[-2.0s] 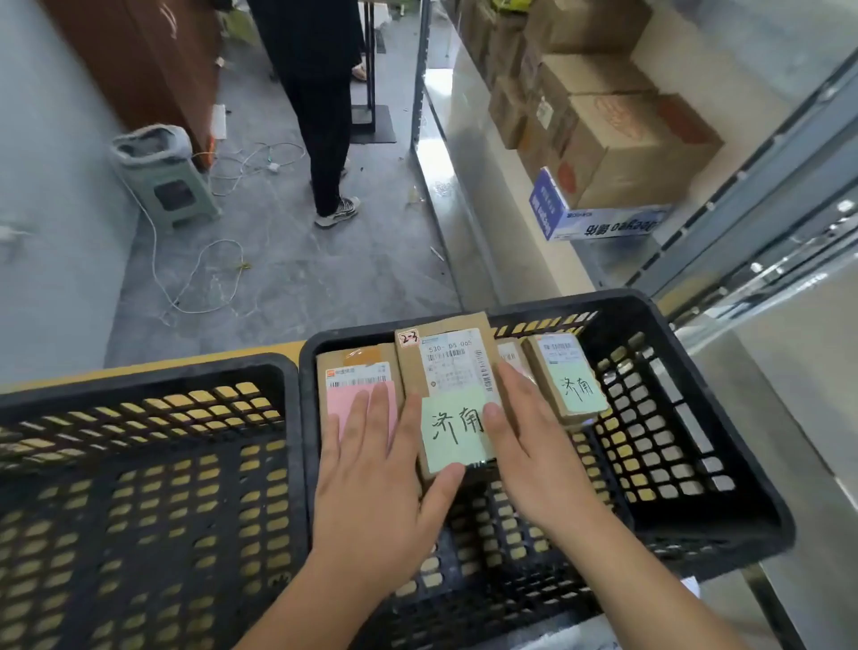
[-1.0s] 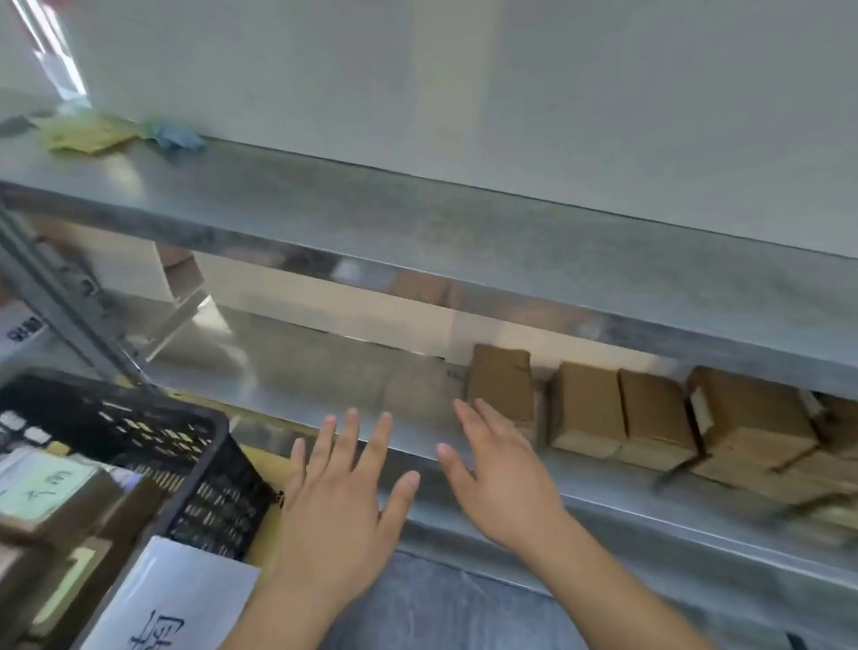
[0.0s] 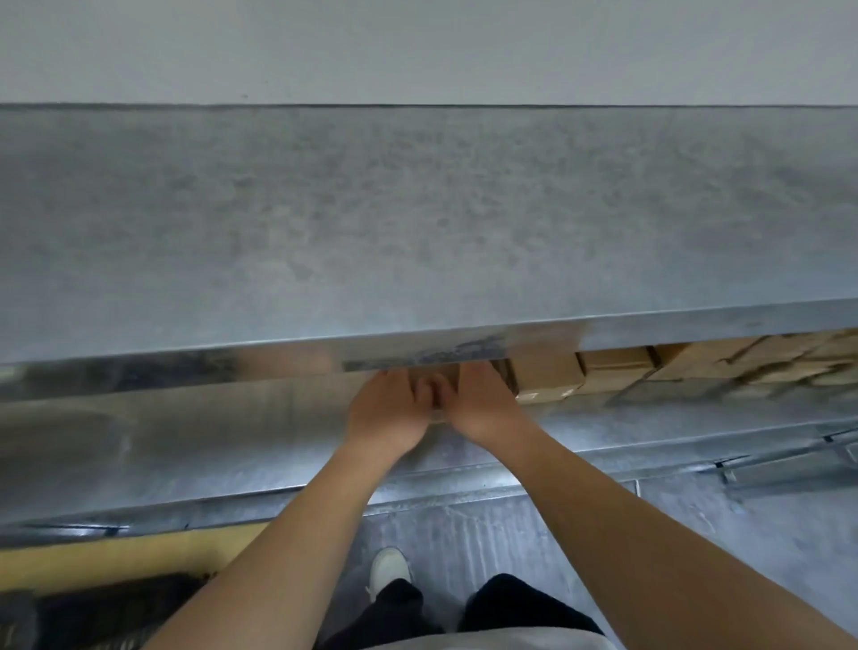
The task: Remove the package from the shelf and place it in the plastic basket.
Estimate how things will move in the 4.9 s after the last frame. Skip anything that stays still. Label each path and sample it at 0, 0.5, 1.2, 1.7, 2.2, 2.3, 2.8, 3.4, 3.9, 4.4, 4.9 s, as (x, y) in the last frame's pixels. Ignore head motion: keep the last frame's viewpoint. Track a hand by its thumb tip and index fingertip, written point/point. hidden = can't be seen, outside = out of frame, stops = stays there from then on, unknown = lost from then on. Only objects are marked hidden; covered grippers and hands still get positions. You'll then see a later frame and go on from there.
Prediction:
small cardboard box with yellow note: (432, 382) (452, 494) outside outside hidden hidden outside outside outside outside outside
left hand: (422, 377)/(412, 395) (435, 444)/(410, 442) outside outside unknown
right hand: (439, 378)/(454, 389) (451, 473)/(448, 410) outside/(379, 631) outside unknown

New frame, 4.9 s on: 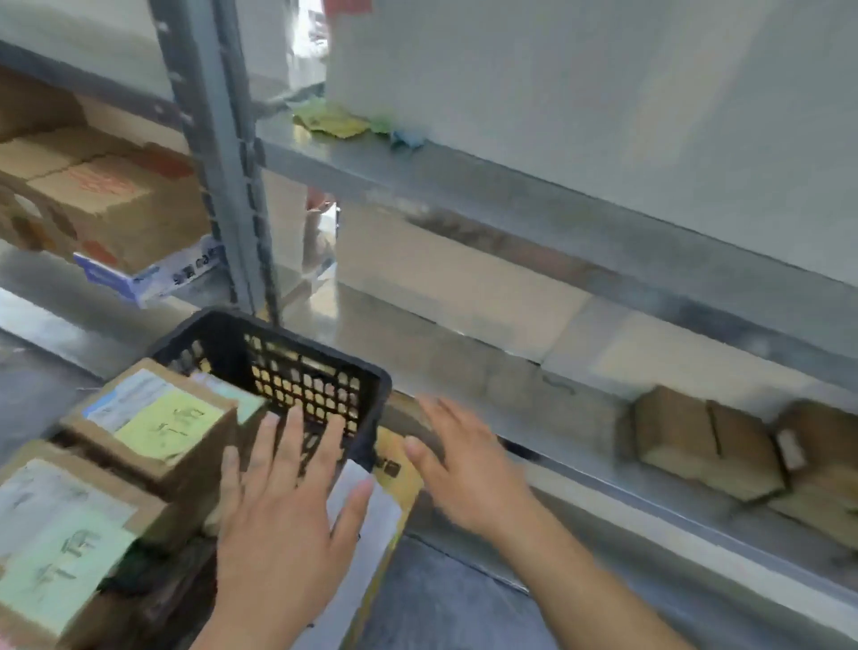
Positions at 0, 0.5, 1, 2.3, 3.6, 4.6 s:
small cardboard box with handwritten blue note: (674, 432) (674, 432) (674, 432) (660, 508) (507, 582) (249, 518)
left hand: (362, 478)/(332, 427) (675, 511)/(633, 457) (713, 463)/(686, 422) (675, 469)/(657, 443) (529, 648)/(497, 604) (252, 557)/(188, 528)
right hand: (410, 435)/(421, 390) (736, 513)/(736, 481) (721, 467)/(725, 445) (684, 482)/(686, 454) (545, 628)/(527, 581) (286, 490)/(260, 475)

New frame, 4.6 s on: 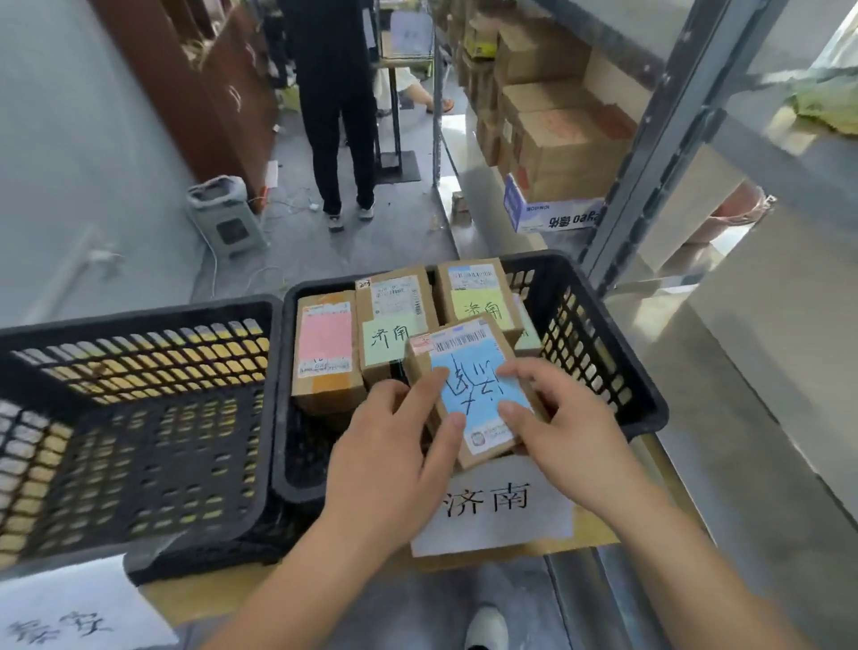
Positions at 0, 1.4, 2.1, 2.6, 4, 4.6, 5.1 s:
small cardboard box with handwritten blue note: (472, 389) (414, 429) (373, 469) (345, 463) stops
left hand: (455, 413)/(440, 363) (376, 462)/(298, 415) (375, 464)/(306, 420) (364, 448)/(330, 411) outside outside outside
right hand: (503, 401)/(497, 373) (431, 410)/(411, 410) (396, 450)/(372, 449) (377, 447)/(359, 420) outside outside outside

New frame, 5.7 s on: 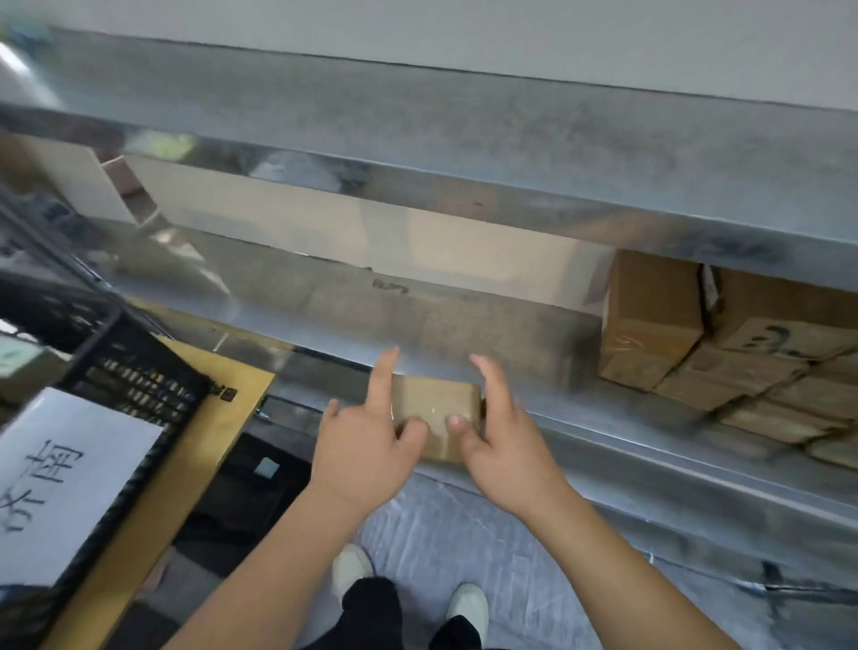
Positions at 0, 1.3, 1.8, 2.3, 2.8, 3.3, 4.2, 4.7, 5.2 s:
small cardboard box with handwritten pink note: (434, 418) outside outside outside outside outside (40, 481) outside hidden
left hand: (410, 417)/(389, 355) outside outside outside outside outside outside outside outside
right hand: (453, 416)/(464, 364) outside outside outside outside outside (56, 457)/(23, 480) outside outside

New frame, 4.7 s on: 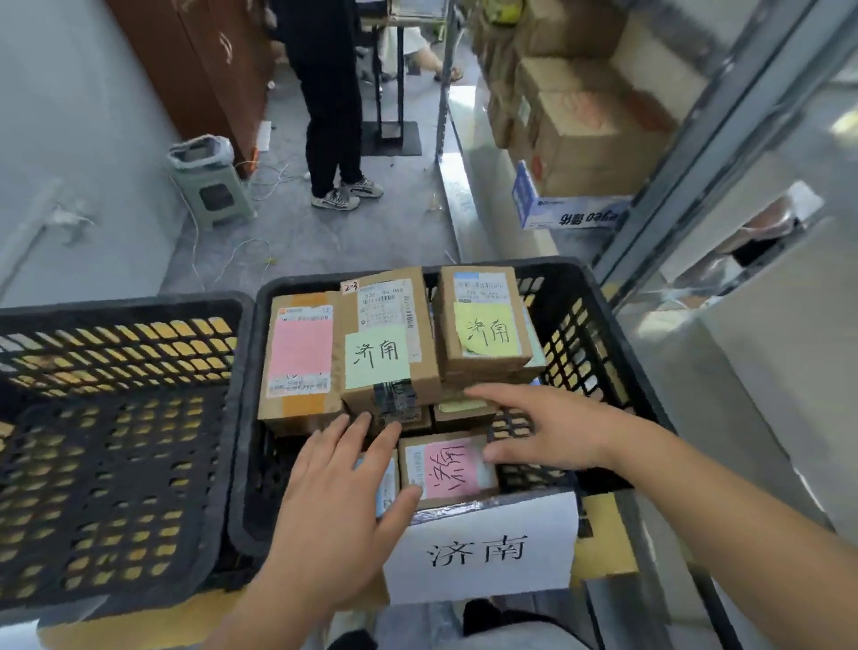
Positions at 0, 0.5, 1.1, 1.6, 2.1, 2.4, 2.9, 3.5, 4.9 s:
left hand: (416, 482)/(394, 421) (494, 570)/(496, 469) outside unknown
right hand: (483, 453)/(464, 384) (583, 619)/(630, 512) unknown

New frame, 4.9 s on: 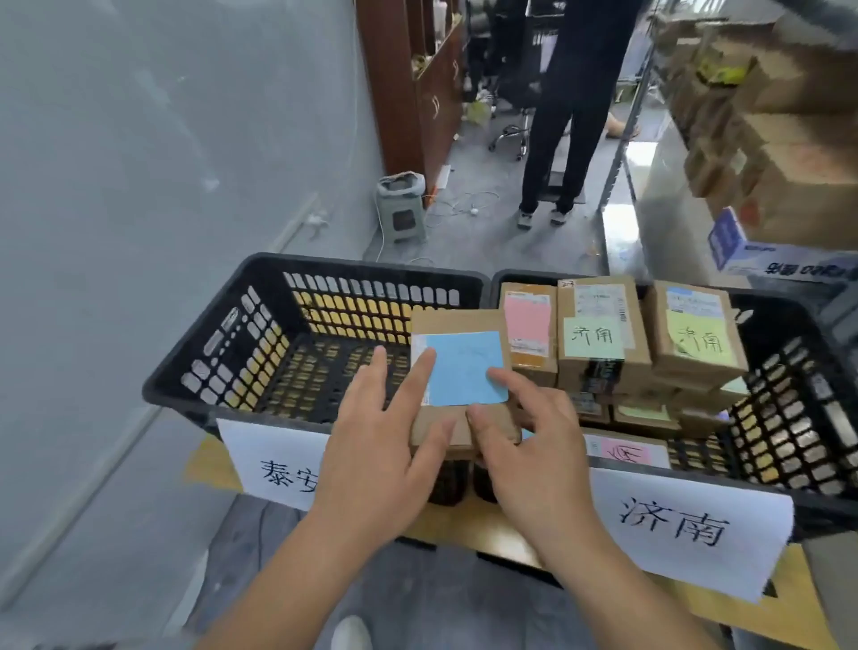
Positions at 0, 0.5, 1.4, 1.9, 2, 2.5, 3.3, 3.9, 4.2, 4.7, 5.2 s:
small cardboard box with plain blue note: (460, 375) (217, 328) (279, 325) (230, 300) (230, 300) hidden hidden hidden hidden hidden hidden
left hand: (445, 415)/(426, 346) (194, 349)/(182, 300) (226, 345)/(234, 319) (217, 341)/(243, 314) (220, 332)/(248, 308) (281, 551)/(353, 501) unknown
right hand: (476, 406)/(485, 370) (254, 351)/(265, 322) (291, 346)/(300, 335) (266, 326)/(295, 314) (255, 327)/(292, 308) (301, 604)/(391, 594) unknown

